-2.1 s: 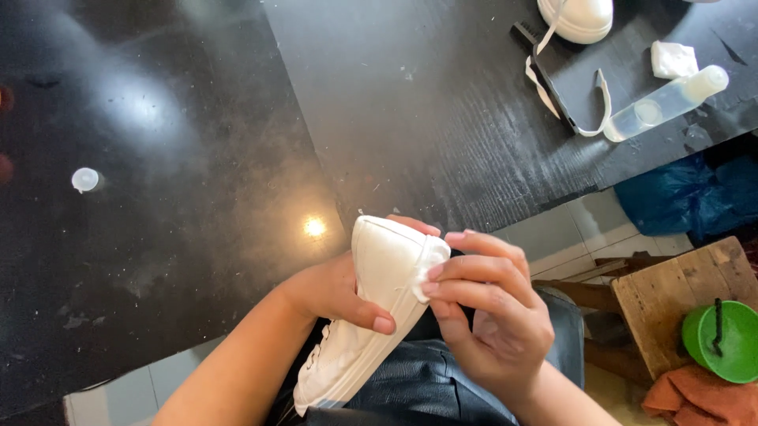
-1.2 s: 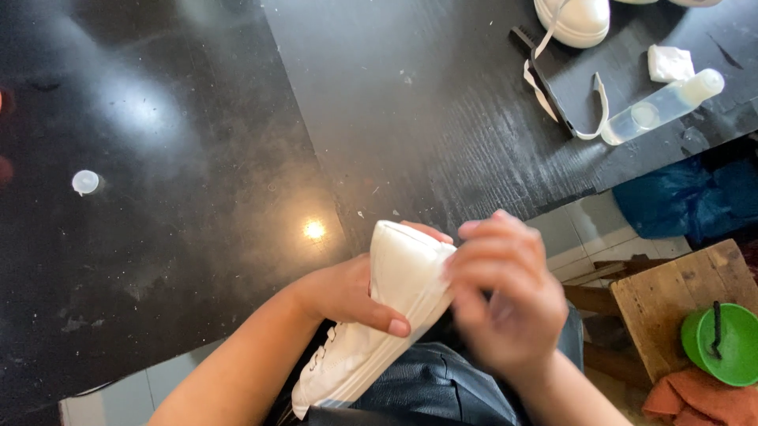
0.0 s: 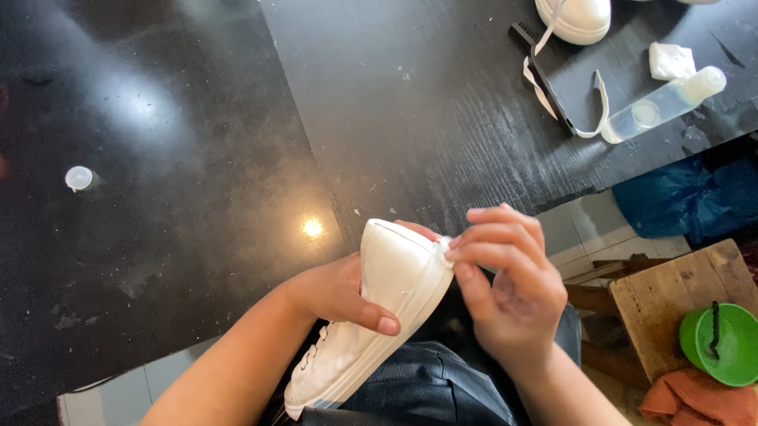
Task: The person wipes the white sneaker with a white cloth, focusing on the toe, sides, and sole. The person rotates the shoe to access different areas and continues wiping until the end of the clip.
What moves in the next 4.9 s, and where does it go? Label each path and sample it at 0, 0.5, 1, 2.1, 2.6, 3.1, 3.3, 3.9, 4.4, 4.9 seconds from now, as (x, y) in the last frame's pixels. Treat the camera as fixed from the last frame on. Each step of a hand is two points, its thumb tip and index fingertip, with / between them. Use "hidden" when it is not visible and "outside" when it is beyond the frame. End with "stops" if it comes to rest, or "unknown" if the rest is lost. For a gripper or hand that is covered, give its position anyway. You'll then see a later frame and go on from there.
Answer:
white sneaker: (370, 314) (372, 314) (370, 314) (387, 328) (402, 334) (442, 349) (439, 405) (491, 325) (515, 268) (433, 187)
small white wiping cloth: (445, 252) (443, 255) (438, 270) (457, 299) (472, 289) (518, 365) (552, 282) (603, 278) (638, 234) (424, 230)
left hand: (394, 327)/(435, 242) (399, 327)/(437, 240) (395, 327)/(437, 240) (407, 368)/(446, 246) (411, 386)/(450, 250) (427, 414)/(489, 248) (468, 388)/(496, 279) (479, 316)/(521, 244) (505, 248)/(511, 213) (380, 192)/(398, 192)
right hand: (462, 258)/(453, 261) (455, 262)/(451, 272) (449, 285)/(443, 290) (476, 328)/(462, 324) (499, 306)/(485, 310) (544, 386)/(530, 382) (592, 303)/(570, 289) (644, 305)/(625, 294) (701, 255)/(660, 245) (426, 255)/(423, 228)

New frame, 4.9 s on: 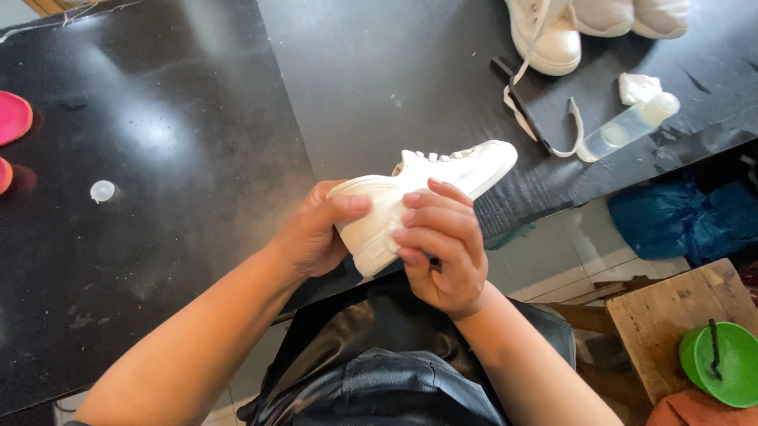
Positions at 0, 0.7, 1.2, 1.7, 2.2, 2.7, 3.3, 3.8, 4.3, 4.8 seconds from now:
white sneaker: (415, 199) (403, 208) stops
small white wiping cloth: (399, 232) (436, 203) (456, 187) (443, 182) (417, 204) (442, 181) (471, 154) (449, 178) (482, 138) (465, 156)
left hand: (367, 203)/(384, 204) (349, 214)/(348, 235) (346, 210)/(351, 230) (333, 200)/(334, 219) (388, 214)/(364, 227) (379, 213)/(381, 213) (383, 214)/(369, 225) stops
right hand: (400, 253)/(399, 230) (393, 251)/(383, 246) (463, 186)/(460, 189) (446, 188)/(444, 185) (419, 210)/(415, 210) (390, 242)/(378, 234) (475, 156)/(474, 156) (452, 177)/(453, 180) (494, 142)/(491, 145) (463, 165)/(463, 167)

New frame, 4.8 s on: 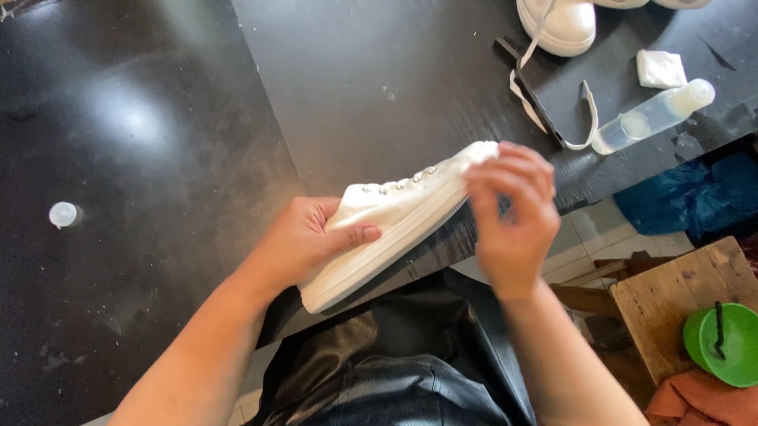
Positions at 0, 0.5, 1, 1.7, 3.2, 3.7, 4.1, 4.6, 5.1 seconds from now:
white sneaker: (397, 222) (394, 223) (531, 290) (594, 327) (618, 246) (610, 244) (565, 252) (471, 318) (369, 247)
small white wiping cloth: (471, 163) (471, 161) (642, 137) outside (738, 80) (735, 85) (732, 89) (490, 204) (453, 167)
clear plastic bottle: (651, 117) (651, 117) (651, 117) (651, 117) (645, 102) (637, 111) (629, 125) stops
left hand: (377, 234)/(364, 235) (376, 227)/(358, 231) (452, 376)/(426, 343) outside/(619, 209) (635, 155)/(647, 166) (617, 131)/(635, 144) (539, 152)/(591, 144) (439, 278)/(486, 236) (410, 245)/(466, 243)
right hand: (470, 174)/(469, 177) (471, 160)/(470, 167) (696, 135)/(662, 134) outside (697, 84)/outside (665, 106)/(735, 71) (723, 83)/(723, 83) (494, 207)/(498, 205) (461, 168)/(462, 169)

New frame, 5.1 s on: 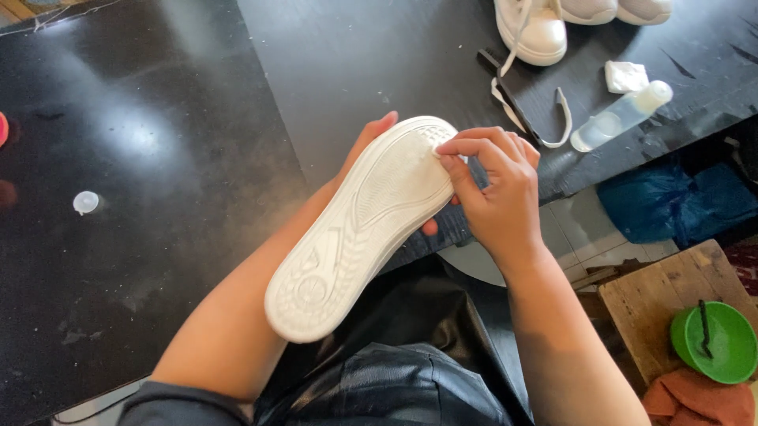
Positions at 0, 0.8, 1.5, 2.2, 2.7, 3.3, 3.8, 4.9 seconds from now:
white sneaker: (365, 225) (387, 187) (384, 186) (384, 214) (385, 215) (386, 222) stops
small white wiping cloth: (437, 153) (380, 188) (330, 219) (332, 231) (293, 282) (340, 231) hidden (333, 248)
left hand: (400, 220)/(451, 224) (395, 129)/(429, 172) (391, 90)/(431, 143) (402, 133)/(433, 173) (410, 141)/(442, 202) (411, 145)/(436, 190) (419, 162)/(445, 196) (414, 127)/(427, 200)
right hand: (443, 153)/(444, 155) (345, 251)/(334, 260) (338, 216)/(332, 219) (343, 227)/(336, 237) (309, 290)/(296, 294) (352, 228)/(343, 237) (362, 249)/(350, 246) (344, 243)/(338, 249)

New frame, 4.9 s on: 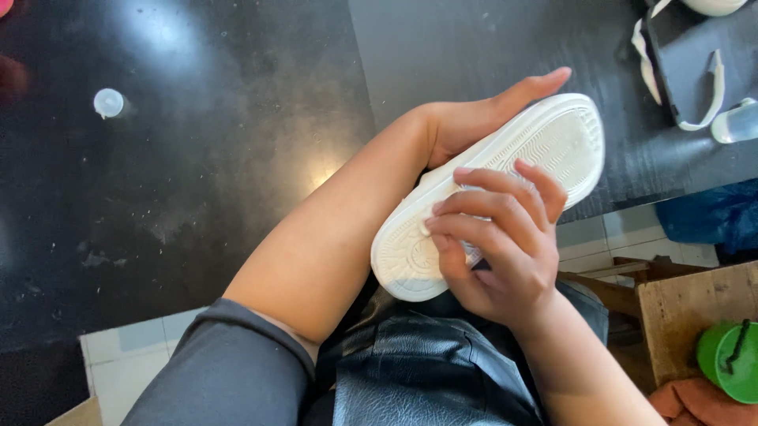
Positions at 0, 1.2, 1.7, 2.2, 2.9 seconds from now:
white sneaker: (488, 196) (477, 209) (485, 209) stops
small white wiping cloth: (429, 225) (463, 199) hidden hidden hidden
left hand: (565, 70)/(546, 175) (561, 109)/(546, 177) (562, 112)/(562, 195) (562, 115)/(563, 183) (562, 120)/(560, 196)
right hand: (445, 222)/(434, 227) (479, 189)/(471, 204) (421, 276)/(396, 278) (438, 268)/(419, 253) (427, 260)/(406, 268)

